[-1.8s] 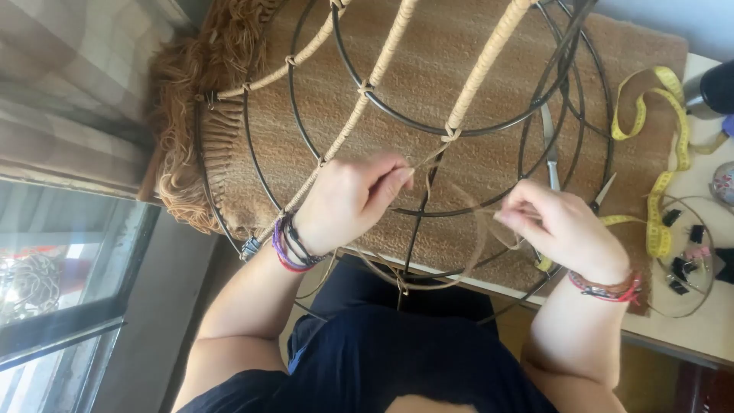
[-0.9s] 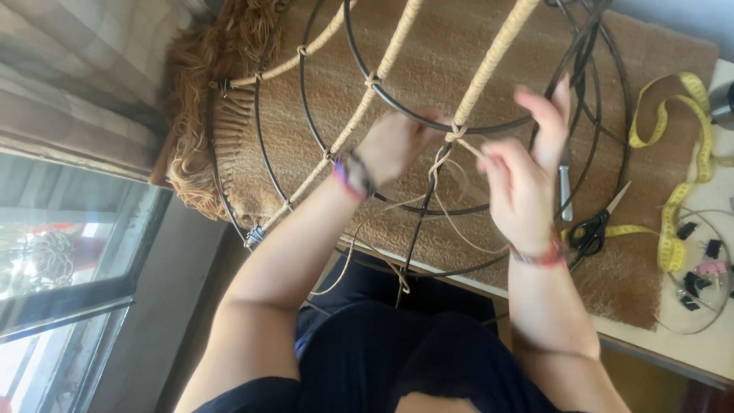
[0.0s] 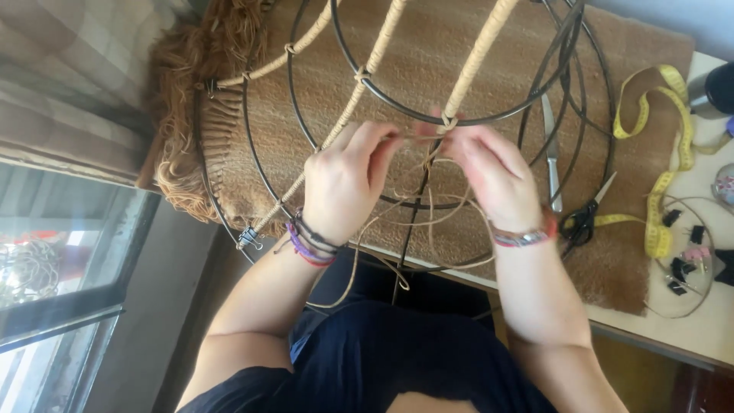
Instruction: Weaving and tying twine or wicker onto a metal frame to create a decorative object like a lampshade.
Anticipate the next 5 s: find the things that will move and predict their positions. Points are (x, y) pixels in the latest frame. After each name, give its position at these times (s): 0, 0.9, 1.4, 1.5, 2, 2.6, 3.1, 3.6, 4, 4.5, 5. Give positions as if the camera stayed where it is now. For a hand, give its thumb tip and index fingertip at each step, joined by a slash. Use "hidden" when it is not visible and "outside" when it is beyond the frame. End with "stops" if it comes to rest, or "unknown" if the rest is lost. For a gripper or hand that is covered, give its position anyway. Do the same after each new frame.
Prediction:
long tan twine strand: (429, 189) (450, 248) (430, 196) (429, 198) (425, 186) (412, 206) (412, 196) (415, 193) (411, 196) (424, 187) (417, 192)
left hand: (402, 140)/(394, 132) (406, 193)/(405, 198) (399, 146)/(402, 135) (392, 133)/(391, 126) (408, 133)/(396, 133) (387, 137)/(381, 136) (400, 157)/(391, 163) (404, 188)/(402, 165) (435, 117)/(440, 111) (392, 164)/(411, 179) (438, 150)/(433, 147)
right hand: (463, 140)/(438, 124) (519, 262)/(515, 265) (444, 142)/(421, 156) (437, 150)/(415, 119) (506, 172)/(493, 175) (452, 143)/(427, 129) (487, 196)/(473, 213) (449, 147)/(424, 126) (437, 144)/(414, 144) (427, 211)/(422, 205) (447, 206)/(439, 201)

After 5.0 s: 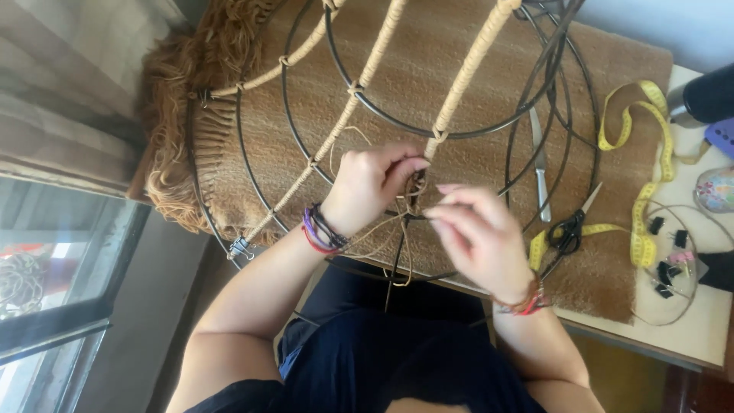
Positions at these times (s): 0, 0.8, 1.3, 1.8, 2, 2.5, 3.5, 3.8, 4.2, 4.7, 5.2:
long tan twine strand: (408, 204) (412, 197) (407, 204) (409, 194) (409, 197) (409, 203) (455, 313) (422, 319) (406, 265) (408, 255) (363, 297)
black binder clip: hidden outside (462, 173) (443, 149) (430, 148) stops
left hand: (429, 163)/(424, 159) (425, 163)/(424, 171) (419, 150)/(414, 160) (403, 149)/(402, 170) (401, 145)/(399, 170) (385, 268)/(396, 246) (404, 253)/(388, 250) (323, 320)/(337, 311) outside/(390, 396) outside/(395, 368) (303, 337)/(323, 300)
right hand: (438, 218)/(430, 213) outside (463, 190)/(468, 174) (452, 157)/(453, 142) (443, 156)/(443, 141) (428, 203)/(419, 199) (547, 269)/(549, 267) (489, 327)/(490, 325) (394, 399)/(403, 397) (399, 376)/(412, 373) (403, 372)/(404, 368)

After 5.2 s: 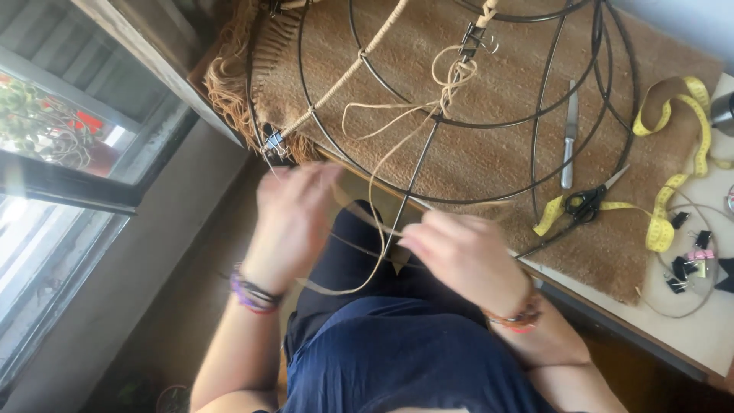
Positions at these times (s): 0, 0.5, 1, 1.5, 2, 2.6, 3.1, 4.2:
long tan twine strand: (384, 166) (441, 100) (455, 81) (452, 77) (454, 78) (455, 106) (443, 111) (402, 145)
left hand: (319, 199)/(345, 171) (373, 166)/(367, 165) (410, 49)/(412, 55) (410, 88)/(404, 92) (436, 92)/(422, 95) (444, 206)/(457, 169) (428, 233)/(441, 211) (290, 173)/(291, 176)
right hand: (406, 238)/(408, 237) (423, 213)/(413, 200) (454, 104)/(472, 115) (462, 85)/(454, 79) (468, 114)/(473, 86) (483, 195)/(483, 192) (444, 216)/(449, 217) (462, 172)/(462, 169)

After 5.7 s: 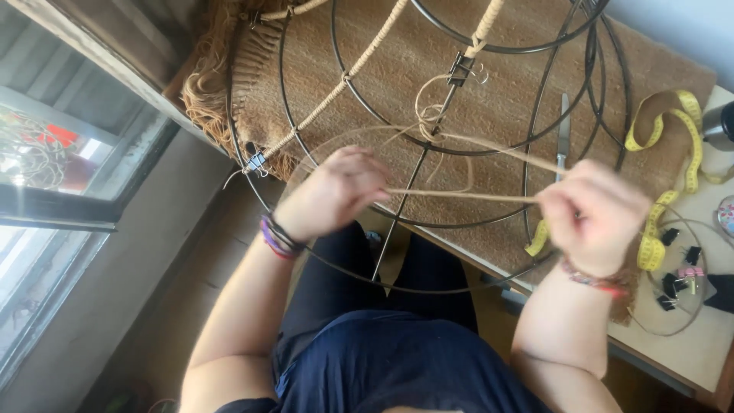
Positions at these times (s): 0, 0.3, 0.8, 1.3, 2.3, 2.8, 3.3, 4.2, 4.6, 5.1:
long tan twine strand: (447, 194) (434, 138) (410, 217) (400, 151) (380, 122) (420, 111) (432, 144) (416, 151) (418, 143) (399, 146)
left hand: (390, 199)/(387, 190) (395, 240)/(400, 236) (282, 216)/(298, 220) (385, 270)/(369, 247) (267, 176)/(275, 159) (400, 195)/(405, 189) (390, 270)/(391, 272) (343, 262)/(340, 264) (378, 213)/(397, 203) (384, 180)/(369, 159)
right hand: (552, 181)/(541, 201) (472, 226)/(479, 234) (512, 214)/(532, 225) (378, 251)/(411, 260) (459, 143)/(458, 142) (473, 133)/(465, 146) (442, 190)/(412, 184) (427, 161)/(414, 172) (378, 229)/(376, 240) (412, 205)/(403, 198)

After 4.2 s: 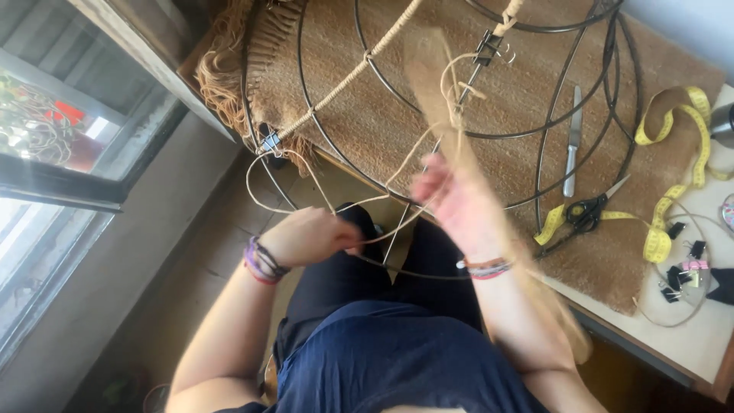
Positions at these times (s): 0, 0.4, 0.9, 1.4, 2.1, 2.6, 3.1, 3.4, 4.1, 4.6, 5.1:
long tan twine strand: (436, 132) (439, 123) (417, 128) (451, 94) (478, 189) (475, 215) (440, 125) (410, 152) (400, 180) (397, 169) (456, 100)
left hand: (359, 243)/(355, 246) (399, 192)/(417, 183) (402, 162)/(387, 140) (409, 107)/(401, 114) (398, 135)/(393, 141) (345, 149)/(366, 129) (426, 219)/(424, 169) (298, 176)/(289, 174) (270, 173)/(259, 190) (268, 156)/(260, 170) (461, 171)/(481, 129)
right hand: (449, 140)/(434, 152) (395, 210)/(393, 221) (429, 187)/(421, 179) (446, 124)/(462, 122) (591, 182)/(591, 202) (516, 218)/(524, 214) (451, 221)/(463, 217) (503, 209)/(505, 209) (515, 210)/(525, 207) (499, 193)/(493, 187) (493, 124)/(503, 125)

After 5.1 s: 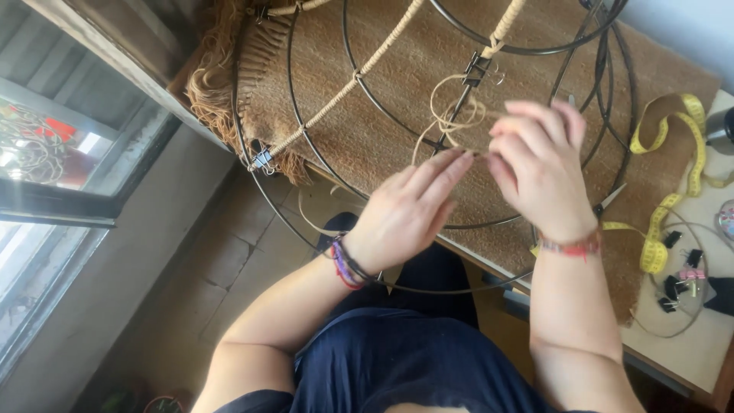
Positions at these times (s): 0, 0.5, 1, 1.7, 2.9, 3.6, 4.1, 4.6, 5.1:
long tan twine strand: (447, 126) (480, 143) (454, 124) (398, 210) (394, 147) (439, 105) (470, 184) (465, 176) (445, 215)
left hand: (453, 198)/(472, 158) (417, 176)/(423, 153) (449, 271)/(469, 208) (289, 201)/(303, 201) (409, 248)/(426, 205) (450, 140)/(439, 137) (391, 137)/(391, 136) (374, 178)/(372, 175) (322, 189)/(327, 188)
right hand: (485, 149)/(495, 150) (508, 214)/(519, 219) (460, 238)/(477, 238) (491, 237)/(502, 236) (414, 240)/(418, 238) (475, 139)/(468, 120) (561, 185)/(562, 209) (567, 211)/(578, 223) (500, 237)/(520, 238)

